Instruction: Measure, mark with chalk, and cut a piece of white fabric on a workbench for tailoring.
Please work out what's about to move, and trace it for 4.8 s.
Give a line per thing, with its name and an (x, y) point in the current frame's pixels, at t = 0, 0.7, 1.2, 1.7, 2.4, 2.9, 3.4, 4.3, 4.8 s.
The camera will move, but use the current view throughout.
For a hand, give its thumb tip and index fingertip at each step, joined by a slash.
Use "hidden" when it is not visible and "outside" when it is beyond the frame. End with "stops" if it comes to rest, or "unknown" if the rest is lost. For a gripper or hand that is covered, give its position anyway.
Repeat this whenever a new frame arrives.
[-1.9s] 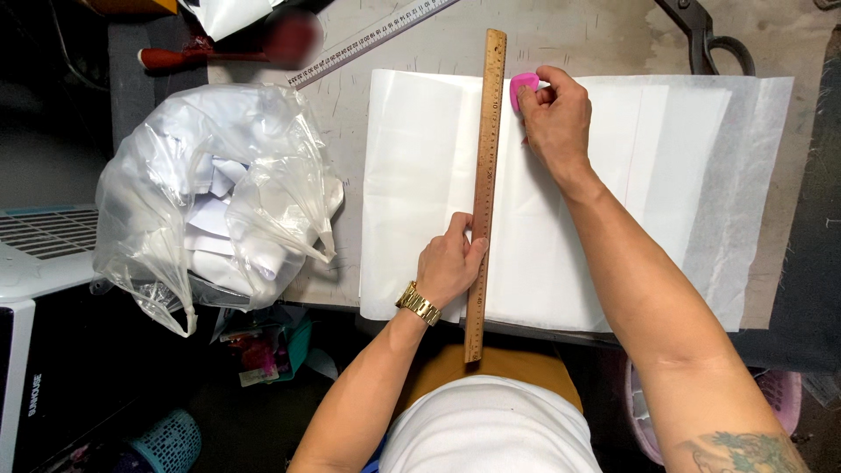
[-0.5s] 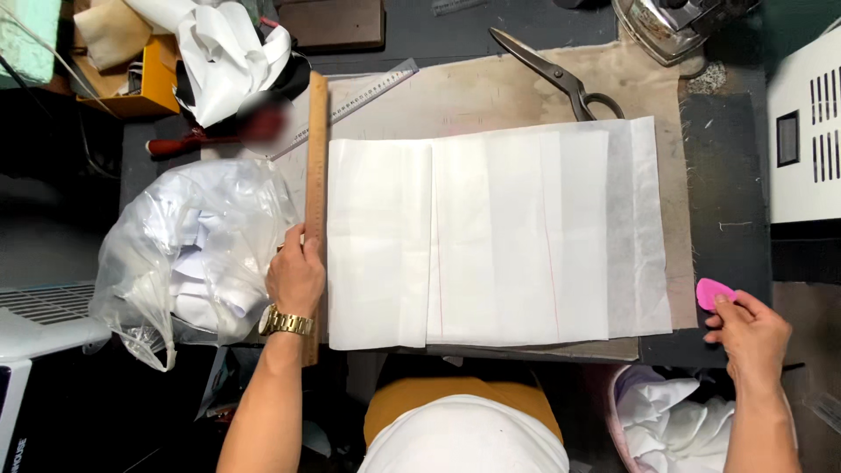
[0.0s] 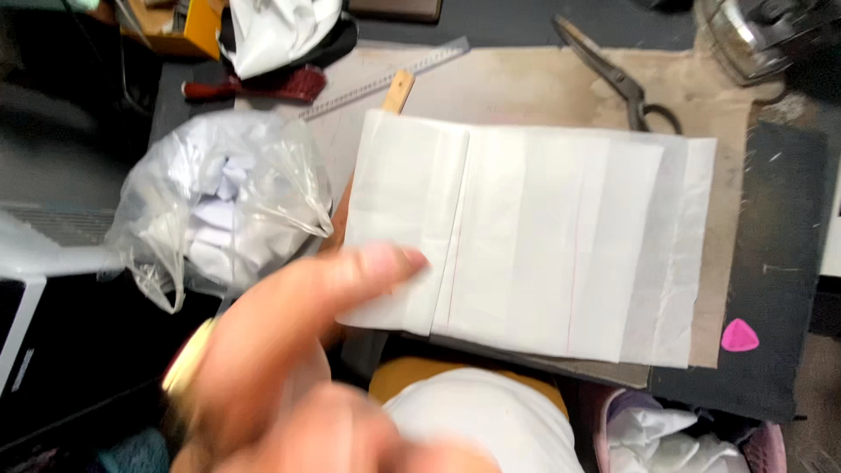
large dark tailor's scissors: (627, 87) (627, 87) (628, 86) (637, 73) (497, 368) (585, 466) (593, 472) (562, 415) (557, 399)

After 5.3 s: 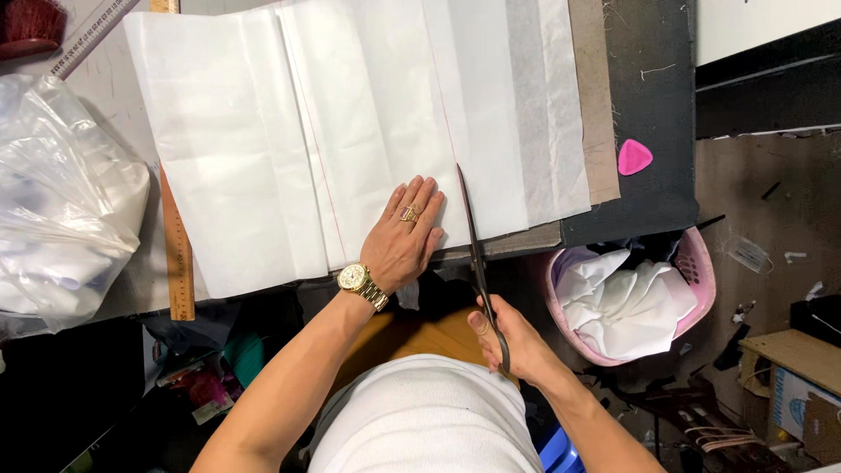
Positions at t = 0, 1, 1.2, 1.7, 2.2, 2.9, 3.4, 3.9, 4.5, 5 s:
large dark tailor's scissors: (478, 263) (474, 225) (470, 208) (468, 188) (459, 155) (446, 100) (436, 75) (467, 290) (376, 334) (359, 312)
left hand: (441, 230)/(442, 193) (419, 130)/(422, 94) (420, 135)/(421, 92) (395, 65)/(411, 33) (400, 65)/(411, 25) (396, 64)/(406, 21) (396, 70)/(406, 24) (380, 53)/(392, 38) (292, 184)/(295, 165) (288, 185)/(291, 166)
right hand: (472, 310)/(471, 313) (470, 271)/(465, 273) (459, 251)/(462, 260) (457, 234)/(469, 255) (449, 198)/(463, 222) (427, 142)/(445, 171) (421, 113)/(446, 150) (512, 334)/(462, 316) (376, 398)/(372, 366) (337, 370)/(360, 343)

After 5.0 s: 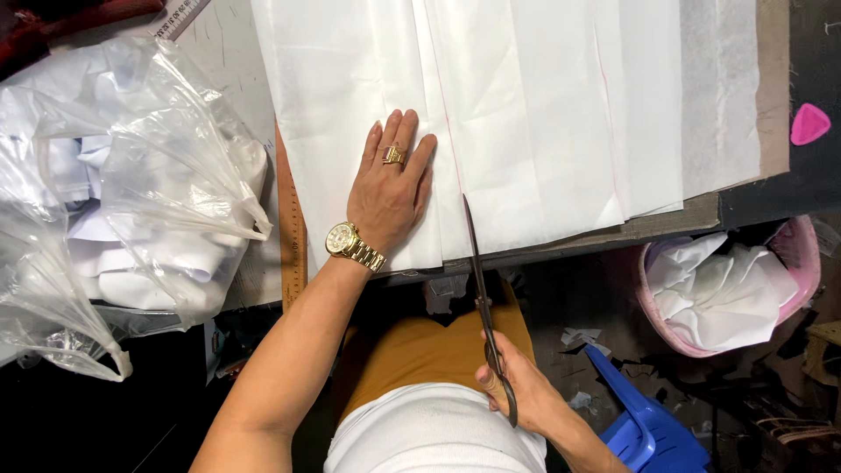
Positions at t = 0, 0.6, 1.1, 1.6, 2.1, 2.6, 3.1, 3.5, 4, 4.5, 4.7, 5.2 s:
large dark tailor's scissors: (482, 302) (475, 269) (488, 296) (475, 243) (469, 216) (457, 175) (448, 132) (441, 103) (438, 69) outside outside outside
cut white fabric panel: hidden hidden hidden hidden hidden hidden hidden hidden hidden (543, 98) (538, 105) (621, 34)
left hand: (425, 161)/(431, 139) (411, 163)/(424, 133) (414, 162)/(423, 132) (413, 159)/(424, 133) (419, 158)/(425, 125) (417, 157)/(422, 124) (417, 157)/(421, 123) (416, 158)/(421, 123) (416, 155)/(421, 123) (512, 37)/(525, 4) outside outside
right hand: (478, 367)/(476, 335) (464, 334)/(470, 329) (502, 371)/(485, 348) (470, 309)/(466, 288) (457, 273)/(458, 274) (446, 227)/(450, 248) (433, 182)/(445, 208) (425, 148)/(441, 180) (423, 111)/(435, 151) (738, 40)/(763, 24) (779, 11)/outside (589, 103)/(603, 42)

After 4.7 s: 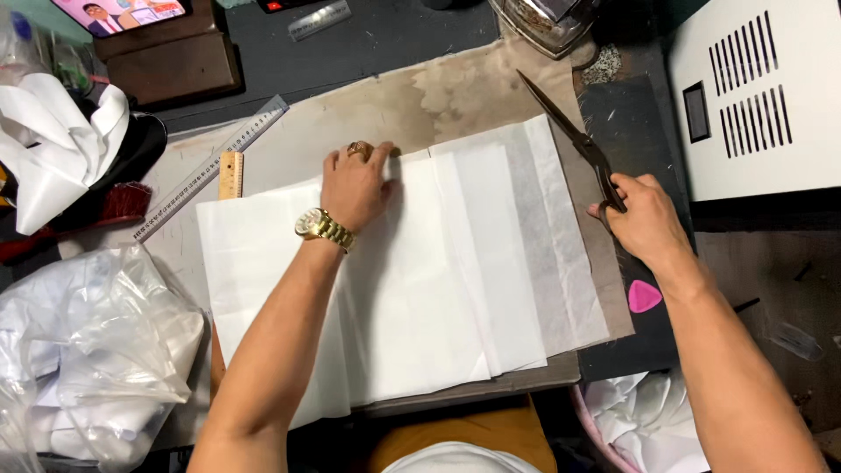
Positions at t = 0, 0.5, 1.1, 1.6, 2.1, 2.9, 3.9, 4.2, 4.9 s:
large folded white fabric: (322, 302) (322, 302) (322, 302) (322, 302) (322, 302) (322, 302) (375, 299) (356, 322) (383, 314)
cut white fabric panel: (414, 282) (420, 275) (411, 320) (407, 327) (426, 287) (489, 232) (407, 248) (407, 248) (435, 163)
sheer white fabric panel: (523, 243) (523, 243) (530, 244) (514, 278) (533, 228) (559, 238) (450, 255) (450, 255) (478, 174)
left hand: (393, 185)/(390, 146) (348, 183)/(347, 174) (349, 227)/(356, 223) (370, 192)/(367, 192) (359, 212)/(362, 216) (376, 212)/(356, 200) (360, 297)/(314, 280) (309, 317)/(305, 312) (445, 159)/(450, 138)
right hand: (594, 213)/(612, 183) (438, 293)/(456, 240) (478, 243)/(478, 226) (479, 203)/(475, 207) (477, 266)/(495, 232) (518, 202)/(531, 157) (500, 312)/(543, 280) (487, 343)/(497, 346) (510, 324)/(540, 350)

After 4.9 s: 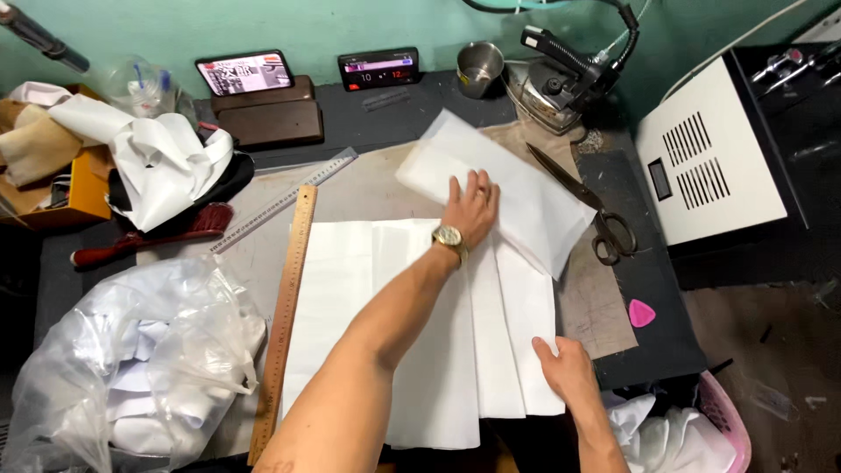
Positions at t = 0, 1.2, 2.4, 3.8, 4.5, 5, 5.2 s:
large folded white fabric: (427, 328) (449, 357) (256, 428) (176, 306) stops
cut white fabric panel: (493, 191) (314, 203) (314, 203) (318, 206) (335, 224) (359, 232) (342, 214)
sheer white fabric panel: (526, 197) (323, 190) (323, 190) (337, 196) (344, 149) (331, 200) (324, 224)
left hand: (486, 199)/(489, 184) (394, 344)/(354, 316) (160, 441)/(130, 400) (137, 452)/(111, 437) (276, 212)/(254, 199) (310, 208)/(286, 203) (301, 218)/(289, 230)
right hand: (537, 340)/(565, 361) (500, 331)/(510, 334) (241, 387)/(244, 345) (343, 273)/(370, 239) (362, 278)/(383, 265) (431, 293)/(436, 291) (417, 329)/(405, 334)

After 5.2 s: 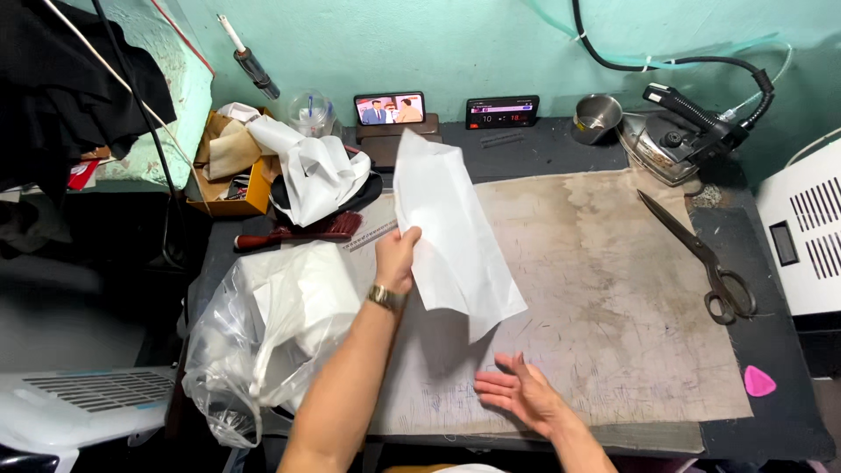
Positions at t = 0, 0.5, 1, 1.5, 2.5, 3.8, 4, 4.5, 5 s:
cut white fabric panel: (457, 236) (549, 323) (546, 322) (539, 340) (552, 340) (552, 340) (559, 337) (551, 340) (548, 344)
sheer white fabric panel: (440, 243) (590, 355) (577, 368) (548, 307) (552, 305) (553, 305) (554, 303) (547, 306) (542, 303)
left hand: (420, 235)/(410, 244) (489, 376)/(494, 395) (464, 344)/(446, 334) (450, 346)/(442, 351) (449, 345)/(431, 333) (516, 351)/(511, 331) (486, 344)/(488, 325) (474, 335)/(478, 330) (442, 346)/(448, 335)
right hand: (519, 352)/(495, 358) (630, 316)/(635, 306) (639, 328)/(652, 318) (635, 370)/(644, 362) (635, 368)/(657, 348) (593, 363)/(600, 350) (589, 363)/(598, 354) (584, 349)/(594, 345) (586, 354)/(592, 347)

